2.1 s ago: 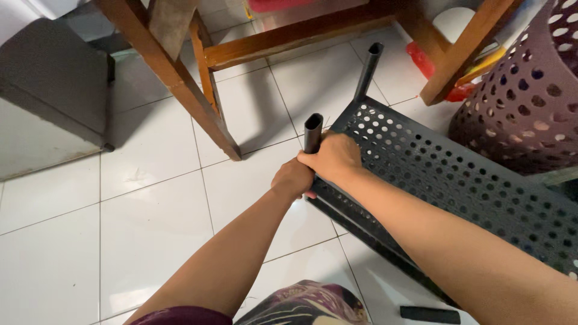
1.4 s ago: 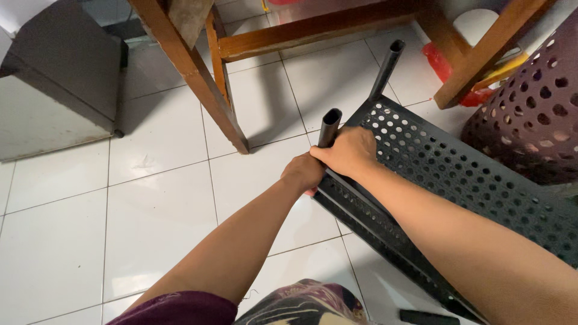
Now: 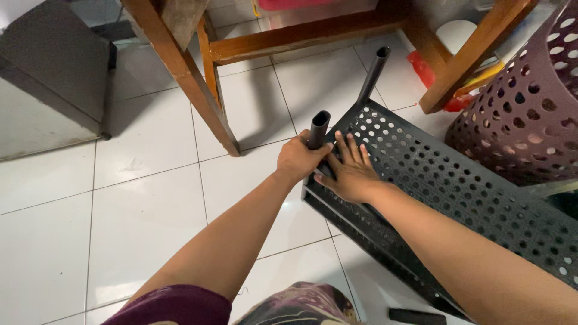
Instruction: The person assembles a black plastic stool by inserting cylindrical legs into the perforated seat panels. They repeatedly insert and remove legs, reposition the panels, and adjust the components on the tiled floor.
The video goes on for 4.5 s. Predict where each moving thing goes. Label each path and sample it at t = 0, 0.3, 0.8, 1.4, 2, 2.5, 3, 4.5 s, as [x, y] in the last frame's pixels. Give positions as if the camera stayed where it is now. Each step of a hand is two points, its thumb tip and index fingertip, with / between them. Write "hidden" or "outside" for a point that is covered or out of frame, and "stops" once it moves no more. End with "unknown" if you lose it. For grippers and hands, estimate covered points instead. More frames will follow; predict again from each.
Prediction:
black perforated plastic panel: [452, 194] [451, 195] [450, 189] [454, 190] [458, 194] [445, 194] [402, 170] [415, 203]
black plastic tiered rack: [384, 242] [384, 242] [384, 242] [384, 242] [384, 242] [384, 242] [384, 242] [411, 266]
black plastic tube leg: [317, 135] [318, 138] [316, 134] [315, 136] [280, 69] [354, 136] outside outside
left hand: [331, 148]/[315, 146] [334, 141]/[320, 141] [333, 133]/[325, 143] [332, 129]/[328, 140] [298, 73]/[292, 87] [378, 143]/[353, 148] [420, 255]/[443, 187] [436, 192]/[422, 153]
right hand: [315, 176]/[324, 145] [316, 170]/[325, 141] [319, 168]/[322, 143] [317, 168]/[323, 146] [318, 172]/[319, 142] [338, 160]/[336, 145] outside [554, 201]/[577, 189]

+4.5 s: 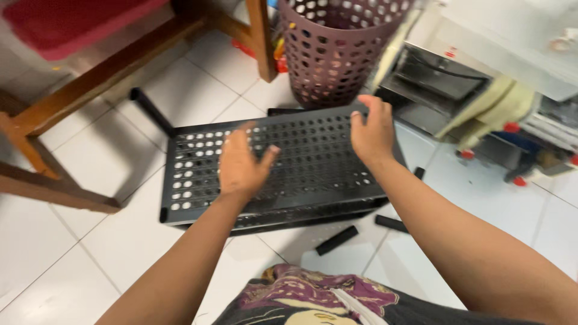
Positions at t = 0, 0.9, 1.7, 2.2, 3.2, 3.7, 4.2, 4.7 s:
black perforated plastic panel: [280, 164] [324, 181] [318, 186] [316, 186] [314, 182] [313, 178] [295, 177] [269, 161]
black plastic tiered rack: [294, 217] [333, 206] [324, 207] [322, 207] [320, 203] [320, 199] [292, 233] [290, 212]
black plastic tube leg: [153, 112] [177, 155] [165, 155] [164, 151] [157, 147] [156, 130] [272, 111] [449, 200]
left hand: [276, 149]/[250, 123] [206, 177]/[195, 174] [203, 184]/[196, 174] [205, 180]/[198, 170] [206, 175]/[195, 157] [195, 173]/[197, 156] [175, 160]/[160, 154] [213, 142]/[188, 121]
right hand: [355, 113]/[363, 98] [197, 175]/[200, 150] [181, 172]/[197, 172] [184, 168]/[200, 169] [185, 162]/[204, 161] [188, 140]/[207, 147] [291, 122]/[303, 119] [435, 199]/[438, 204]

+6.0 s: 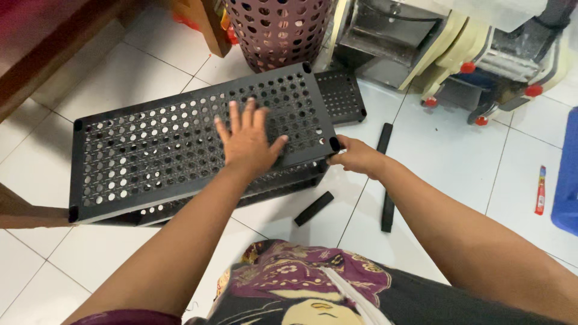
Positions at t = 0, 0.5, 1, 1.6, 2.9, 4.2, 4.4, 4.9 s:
black perforated plastic panel: [203, 144] [191, 149] [188, 146] [195, 142] [173, 135] [152, 147] [159, 145] [154, 170]
black plastic tiered rack: [262, 188] [181, 209] [179, 209] [191, 200] [195, 189] [196, 202] [202, 201] [206, 223]
left hand: [287, 140]/[265, 107] [330, 156]/[340, 135] [334, 148]/[337, 135] [326, 160]/[338, 128] [319, 148]/[308, 138] [177, 205]/[180, 198] [50, 221]/[81, 207] [65, 275]/[82, 262]
right hand: [329, 161]/[326, 144] [327, 164]/[335, 161] [328, 164]/[331, 156] [325, 161]/[330, 156] [307, 143]/[315, 126] [299, 164]/[283, 146] [293, 141]/[277, 141] [270, 139]/[278, 128]

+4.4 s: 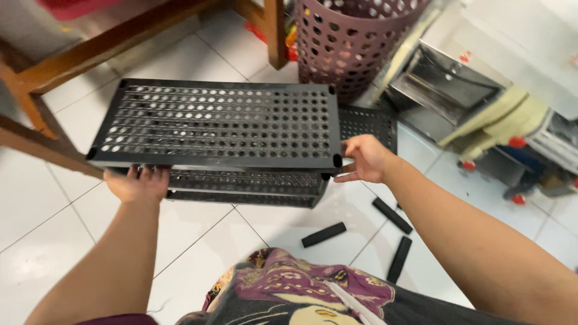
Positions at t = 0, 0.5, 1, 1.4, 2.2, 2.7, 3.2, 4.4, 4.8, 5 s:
black perforated plastic panel: [221, 125] [210, 146] [235, 152] [247, 156] [231, 160] [232, 158] [242, 155] [179, 133] [181, 134] [177, 132]
black plastic tiered rack: [239, 185] [235, 209] [232, 216] [221, 234] [225, 227] [228, 226] [215, 235] [199, 203] [221, 177] [222, 176]
left hand: [118, 163]/[141, 160] [117, 212]/[132, 206] [137, 229]/[108, 218] [151, 233]/[132, 220] [147, 230]/[147, 233] [146, 230]/[141, 229] [144, 236]/[132, 223] [134, 240]/[115, 242] [144, 245]/[126, 239] [144, 246]/[126, 242]
right hand: [344, 151]/[326, 147] [322, 144]/[328, 137] [196, 180]/[180, 137] [148, 236]/[114, 221] [134, 227]/[113, 225] [128, 225]/[102, 226] [129, 245]/[97, 230] [199, 186]/[209, 191] [143, 213]/[146, 223] [138, 208]/[140, 223]

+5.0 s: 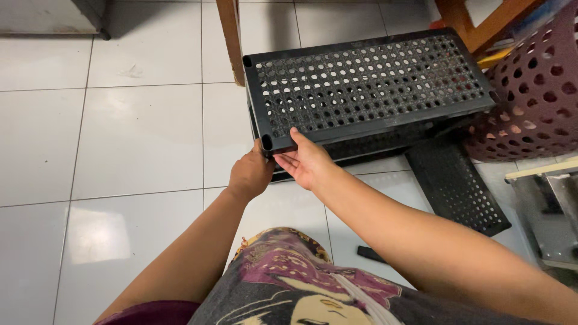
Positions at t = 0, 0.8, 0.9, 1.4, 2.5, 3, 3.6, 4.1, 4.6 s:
black perforated plastic panel: [366, 88] [370, 85] [369, 83] [373, 90] [377, 91] [356, 77] [353, 87] [360, 80] [328, 81]
black plastic tiered rack: [370, 149] [371, 147] [371, 144] [372, 151] [320, 184] [319, 183] [314, 194] [318, 190] [279, 171]
left hand: [273, 160]/[261, 148] [272, 157]/[261, 139] [271, 157]/[262, 139] [270, 157]/[259, 141] [280, 117]/[285, 136] [277, 161]/[286, 152] [290, 173]/[280, 165] [290, 172]/[280, 164] [243, 137]/[226, 144]
right hand: [292, 129]/[282, 141] [296, 118]/[283, 137] [295, 118]/[281, 136] [301, 119]/[289, 140] [372, 158]/[375, 165] [369, 142]/[394, 121] [298, 171]/[276, 150] [301, 163]/[296, 159] [327, 130]/[336, 104]

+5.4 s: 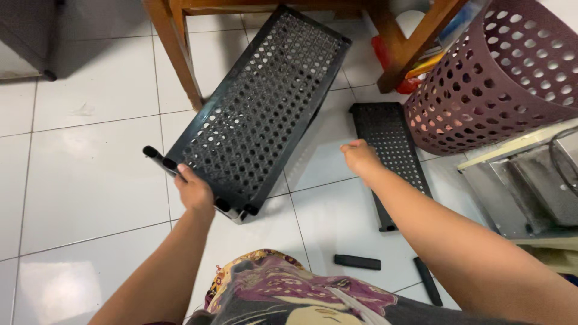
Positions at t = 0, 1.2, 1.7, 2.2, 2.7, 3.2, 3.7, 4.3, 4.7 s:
black perforated plastic panel: [262, 113] [211, 186] [201, 206] [193, 234] [173, 238] [200, 210] [259, 168] [377, 137] [367, 163]
black plastic tiered rack: [239, 176] [201, 204] [203, 219] [191, 246] [171, 254] [203, 236] [184, 227] [194, 208] [195, 199]
left hand: [182, 164]/[184, 171] [112, 153]/[66, 141] [321, 136]/[299, 138] [320, 158]/[298, 161] [304, 159]/[284, 162] [282, 109]/[268, 121] [319, 61]/[301, 44] [307, 229]/[299, 198] [308, 208]/[306, 184]
right hand: [342, 146]/[351, 144] [321, 132]/[315, 154] [328, 184]/[323, 161] [315, 183]/[314, 179] [305, 185]/[301, 183] [294, 168]/[290, 169] [350, 117]/[340, 113] [423, 173]/[414, 168] [416, 193]/[411, 195]

